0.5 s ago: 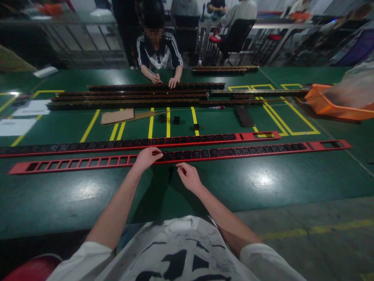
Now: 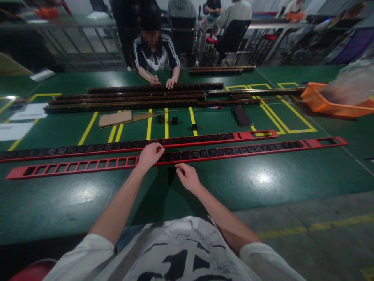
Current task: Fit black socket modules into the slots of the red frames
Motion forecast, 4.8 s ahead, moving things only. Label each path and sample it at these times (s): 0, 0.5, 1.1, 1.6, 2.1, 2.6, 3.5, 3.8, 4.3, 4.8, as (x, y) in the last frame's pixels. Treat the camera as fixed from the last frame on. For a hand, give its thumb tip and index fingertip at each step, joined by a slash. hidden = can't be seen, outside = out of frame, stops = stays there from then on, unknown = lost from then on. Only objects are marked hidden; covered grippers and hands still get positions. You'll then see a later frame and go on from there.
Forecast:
black socket module: (175, 121) (175, 121) (175, 124) (166, 131) (143, 156) (139, 158) (140, 159) (147, 158) stops
left hand: (163, 149)/(163, 151) (174, 134)/(174, 126) (177, 129)/(177, 123) (167, 136)/(168, 130) (149, 157)/(143, 145) (143, 160)/(139, 150) (144, 159)/(143, 153) (149, 161)/(148, 149) (151, 161)/(154, 151) (151, 161)/(155, 152)

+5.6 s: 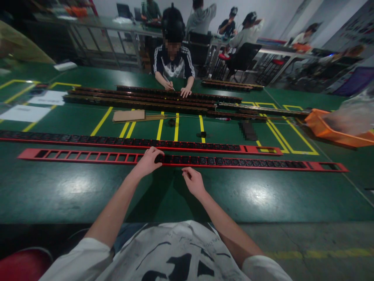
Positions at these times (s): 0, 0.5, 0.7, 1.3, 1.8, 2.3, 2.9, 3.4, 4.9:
black socket module: (172, 123) (172, 123) (172, 123) (172, 123) (172, 123) (172, 123) (172, 123) (172, 123) (140, 152)
left hand: (160, 163)/(164, 155) (160, 163)/(164, 154) (159, 166)/(163, 155) (158, 170)/(161, 156) (159, 169)/(162, 156) (160, 168)/(162, 156) (165, 154)/(164, 143) (174, 135)/(175, 125) (139, 154)/(138, 145)

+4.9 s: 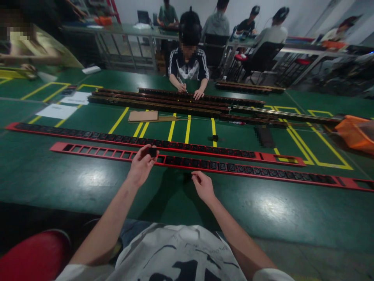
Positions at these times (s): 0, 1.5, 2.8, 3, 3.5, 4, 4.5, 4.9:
black socket module: (152, 152) (159, 158) (158, 159) (158, 160) (159, 159) (160, 158) (161, 159) hidden
left hand: (151, 155)/(150, 146) (158, 162)/(163, 153) (158, 162)/(160, 154) (158, 162)/(160, 154) (158, 160)/(161, 153) (160, 157)/(163, 155) (159, 158)/(162, 156) (162, 156)/(163, 155)

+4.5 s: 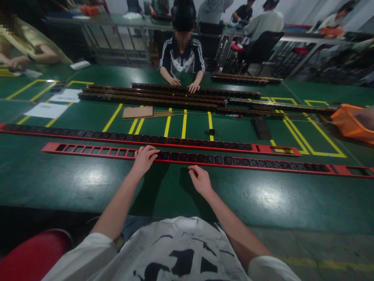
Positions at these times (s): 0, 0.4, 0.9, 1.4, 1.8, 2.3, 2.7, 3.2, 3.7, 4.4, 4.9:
long red slotted frame: (193, 158) (193, 158) (194, 159) (191, 160) (176, 162) (153, 161) (139, 159) (118, 156) (120, 156) (129, 158) (146, 160)
black socket module: (157, 155) hidden hidden hidden hidden (105, 155) (105, 155) (105, 155) (105, 155) hidden hidden
left hand: (156, 154)/(159, 152) (158, 152)/(160, 151) (158, 151)/(159, 152) (154, 153)/(156, 155) (139, 153)/(141, 152) (164, 159)/(164, 156) (172, 162)/(170, 156) (152, 162)/(149, 155) (151, 165)/(149, 155) (172, 167)/(168, 155) (192, 167)/(186, 158)
right hand: (191, 171)/(187, 170) (197, 170)/(193, 168) (234, 167)/(234, 155) (233, 169)/(231, 160) (218, 171)/(217, 163) (191, 170)/(192, 160) (178, 168)/(181, 158) (156, 163)/(158, 156) (197, 168)/(195, 155) (255, 177)/(255, 167) (252, 179)/(250, 167)

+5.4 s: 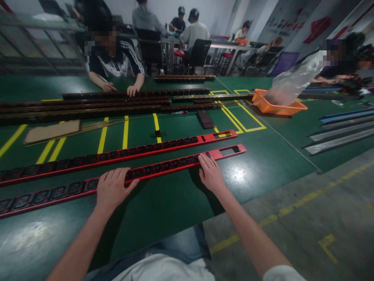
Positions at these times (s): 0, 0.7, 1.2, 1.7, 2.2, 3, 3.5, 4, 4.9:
right hand: (202, 169)/(198, 156) (202, 169)/(197, 155) (202, 168)/(196, 156) (200, 166)/(196, 156) (200, 166)/(197, 155) (200, 166)/(197, 155) (200, 166)/(197, 156) (194, 166)/(193, 155) (194, 167)/(189, 159)

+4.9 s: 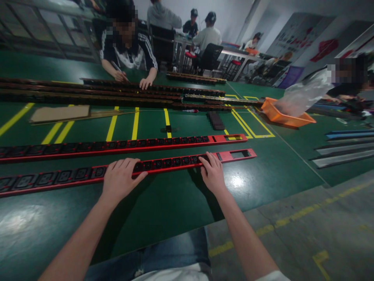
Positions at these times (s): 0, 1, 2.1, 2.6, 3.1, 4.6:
right hand: (204, 166)/(199, 158) (197, 170)/(193, 156) (195, 170)/(190, 159) (189, 168)/(184, 159) (186, 169)/(181, 160) (179, 166)/(173, 157)

